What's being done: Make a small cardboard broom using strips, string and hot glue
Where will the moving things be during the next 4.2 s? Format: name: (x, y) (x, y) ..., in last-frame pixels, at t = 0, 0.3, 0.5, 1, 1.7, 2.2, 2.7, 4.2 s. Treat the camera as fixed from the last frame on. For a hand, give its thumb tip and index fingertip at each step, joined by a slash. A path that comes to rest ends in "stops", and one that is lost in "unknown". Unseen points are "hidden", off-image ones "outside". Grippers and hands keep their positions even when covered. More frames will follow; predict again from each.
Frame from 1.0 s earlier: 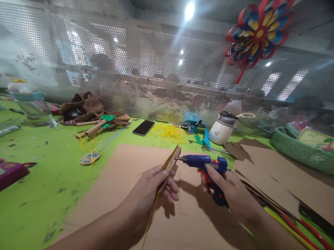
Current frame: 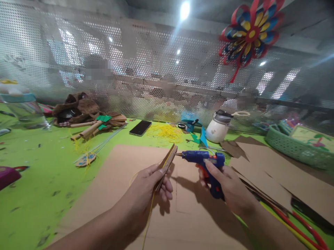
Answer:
blue hot glue gun: (207, 160) (203, 166) (202, 167) (203, 167) (205, 162) (208, 160) (210, 158) (214, 156)
left hand: (170, 168)/(171, 176) (171, 170)/(171, 177) (170, 171)/(172, 177) (169, 171)/(171, 177) (169, 172)/(171, 179) (169, 172)/(172, 178) (167, 171)/(173, 180) (166, 171)/(169, 192)
right hand: (205, 162)/(200, 176) (201, 168)/(199, 184) (200, 170)/(197, 186) (201, 167)/(197, 183) (202, 163)/(198, 178) (205, 160)/(204, 177) (206, 157)/(209, 178) (211, 156)/(207, 170)

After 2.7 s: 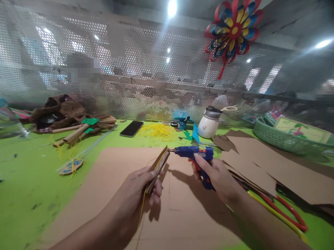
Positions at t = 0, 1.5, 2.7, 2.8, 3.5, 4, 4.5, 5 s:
bundle of brown cardboard strips: (158, 169) (157, 166) (156, 166) (156, 166) (156, 166) (157, 166) (162, 176) (170, 185)
blue hot glue gun: (198, 155) (202, 152) (202, 154) (201, 155) (203, 154) (204, 153) (207, 151) (210, 148)
length of yellow string: (145, 193) (141, 190) (141, 191) (141, 191) (141, 190) (141, 190) (143, 196) (143, 202)
left hand: (157, 172)/(164, 180) (156, 172)/(159, 194) (157, 172)/(159, 192) (156, 171)/(159, 192) (155, 171)/(159, 192) (155, 172)/(159, 193) (160, 180)/(162, 194) (165, 190)/(169, 202)
right hand: (195, 154)/(199, 175) (199, 153)/(197, 167) (199, 155)/(194, 170) (199, 156)/(194, 171) (199, 156)/(196, 172) (202, 154)/(195, 165) (210, 147)/(201, 152) (212, 146)/(201, 153)

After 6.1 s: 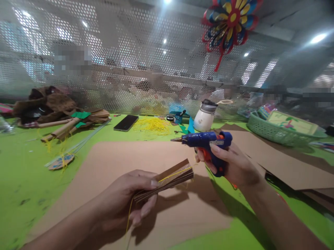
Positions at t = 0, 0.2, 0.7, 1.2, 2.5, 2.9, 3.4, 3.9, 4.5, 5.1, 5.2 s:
bundle of brown cardboard strips: (164, 181) (164, 182) (163, 178) (166, 185) (163, 185) (163, 182) (162, 177) (150, 163) stops
blue hot glue gun: (211, 144) (210, 146) (208, 148) (213, 139) (213, 139) (208, 139) (203, 142) (193, 154) (194, 149) stops
length of yellow string: (134, 197) (134, 197) (133, 195) (138, 198) (137, 201) (137, 200) (137, 196) (136, 189) (137, 188) stops
left hand: (158, 184)/(161, 201) (157, 185)/(163, 197) (156, 182)/(158, 190) (163, 188)/(169, 201) (158, 190)/(157, 207) (160, 187)/(156, 202) (159, 180)/(161, 190) (151, 169)/(153, 181) (152, 168)/(154, 176) (150, 167)/(154, 175) (150, 167)/(153, 178)
right hand: (211, 148)/(203, 153) (210, 150)/(203, 157) (209, 154)/(201, 159) (212, 143)/(204, 148) (210, 141)/(205, 147) (204, 141)/(203, 149) (200, 141)/(197, 145) (190, 156)/(190, 170) (190, 149)/(185, 156) stops

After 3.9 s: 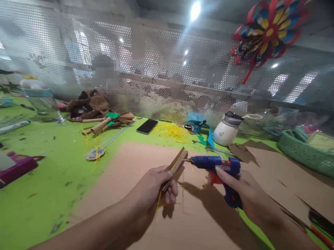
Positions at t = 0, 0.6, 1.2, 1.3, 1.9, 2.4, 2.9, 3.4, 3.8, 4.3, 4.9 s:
blue hot glue gun: (220, 167) (220, 162) (221, 161) (220, 162) (223, 160) (217, 165) (215, 169) (213, 172) (215, 169) (213, 171) (226, 158)
right hand: (218, 169)/(215, 184) (217, 162)/(209, 167) (218, 162)/(210, 169) (217, 163)/(209, 169) (220, 161)/(212, 166) (214, 165)/(207, 172) (212, 169)/(206, 179) (210, 173)/(205, 183) (211, 171)/(209, 184) (210, 176)/(209, 190) (219, 158)/(217, 168)

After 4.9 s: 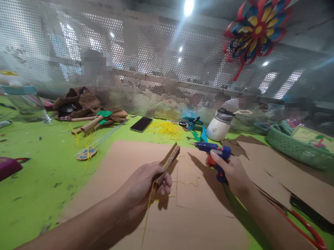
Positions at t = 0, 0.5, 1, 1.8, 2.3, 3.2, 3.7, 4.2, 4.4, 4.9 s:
bundle of brown cardboard strips: (168, 163) (165, 161) (172, 172) (180, 186) (181, 185) (179, 180) (171, 200) (172, 198) (173, 198) (173, 205)
blue hot glue gun: (217, 153) (198, 154) stops
length of yellow string: (153, 184) (149, 184) (144, 200) (146, 205) (149, 203) (153, 203) (156, 223) (153, 225) (155, 227) (161, 236)
left hand: (165, 171)/(170, 183) (163, 168)/(164, 182) (163, 175)/(163, 185) (167, 189)/(186, 193) (180, 184)/(179, 190) (184, 185)/(192, 182) (185, 187)/(187, 198) (190, 188)/(186, 198) (190, 189)/(185, 199) (189, 188)/(190, 201)
right hand: (211, 153)/(209, 162) (200, 162)/(198, 155) (194, 171)/(187, 148) (200, 188)/(193, 186) (198, 185)/(193, 185) (195, 168)/(193, 164) (188, 179)/(184, 173) (185, 178)/(180, 176) (186, 179)/(181, 176) (185, 172)/(182, 170)

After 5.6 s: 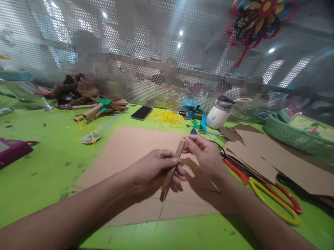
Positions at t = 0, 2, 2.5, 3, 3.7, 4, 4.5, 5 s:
bundle of brown cardboard strips: (172, 169) (152, 149) (150, 142) (155, 143) (170, 159) (163, 148) (164, 158) (170, 164)
length of yellow string: (165, 196) (151, 173) (149, 169) (139, 168) (143, 179) (135, 173) (137, 179) (145, 183)
left hand: (180, 159)/(180, 166) (154, 138)/(154, 140) (152, 135)/(152, 136) (159, 135)/(165, 140) (176, 157)/(180, 166) (168, 148)/(172, 156) (171, 155)/(175, 163) (177, 165)/(179, 173)

